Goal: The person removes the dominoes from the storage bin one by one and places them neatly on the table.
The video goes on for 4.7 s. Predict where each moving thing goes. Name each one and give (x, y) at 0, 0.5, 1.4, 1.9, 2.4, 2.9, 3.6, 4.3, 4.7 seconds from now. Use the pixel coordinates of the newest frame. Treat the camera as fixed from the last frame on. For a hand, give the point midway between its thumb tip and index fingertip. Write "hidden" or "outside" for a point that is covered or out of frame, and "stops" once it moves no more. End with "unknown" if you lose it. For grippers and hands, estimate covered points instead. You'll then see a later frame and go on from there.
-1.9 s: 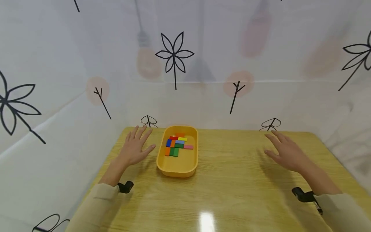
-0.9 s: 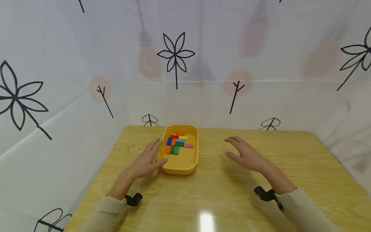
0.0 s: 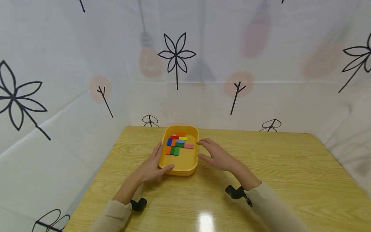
light green domino: (177, 151) (177, 151) (177, 151) (176, 150) (176, 150) (176, 149) (186, 141) (199, 139) (204, 139)
right hand: (202, 150) (187, 150) (179, 150) (180, 151) (179, 154) (179, 149) (188, 143) (202, 141) (207, 141)

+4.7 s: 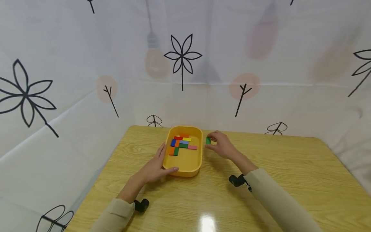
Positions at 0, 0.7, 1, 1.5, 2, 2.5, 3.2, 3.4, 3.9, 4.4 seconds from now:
right hand: (211, 142) (216, 143) (217, 143) (216, 143) (218, 140) (213, 140) (196, 148) (189, 149) (179, 151) (179, 151)

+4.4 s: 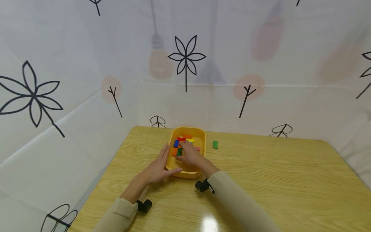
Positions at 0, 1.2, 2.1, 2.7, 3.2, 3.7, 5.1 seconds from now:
dark green domino: (180, 152) (180, 153) (185, 143) (207, 143) (221, 142) stops
right hand: (182, 152) (182, 156) (187, 146) (210, 145) (225, 144) (227, 145) (219, 144)

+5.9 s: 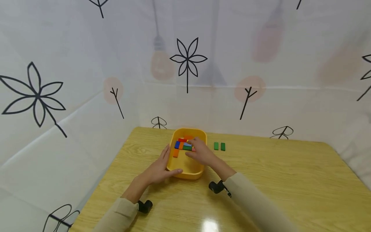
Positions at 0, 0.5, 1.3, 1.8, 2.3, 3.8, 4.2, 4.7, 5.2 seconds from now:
dark green domino: (187, 148) (185, 148) (183, 153) (186, 151) (185, 148) (225, 140) (232, 145) stops
right hand: (192, 149) (189, 149) (184, 155) (190, 154) (188, 151) (228, 142) (236, 147) stops

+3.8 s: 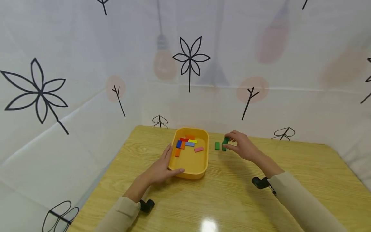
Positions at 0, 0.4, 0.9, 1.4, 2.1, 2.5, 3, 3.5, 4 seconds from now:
dark green domino: (226, 140) (234, 145) stops
right hand: (230, 142) (238, 147) (236, 148) (236, 148) (234, 146) (223, 146) (204, 150) (187, 152) (182, 154)

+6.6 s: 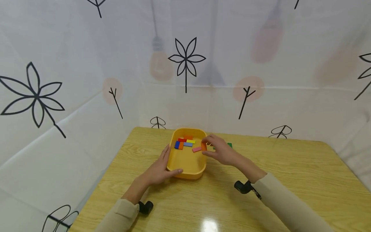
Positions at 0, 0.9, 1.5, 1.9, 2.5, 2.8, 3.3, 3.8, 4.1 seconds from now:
orange domino: (204, 146) (230, 145) (238, 146) stops
right hand: (207, 149) (234, 146) (242, 147) (242, 147) (229, 137) (211, 133) (191, 134) (187, 142) (185, 146)

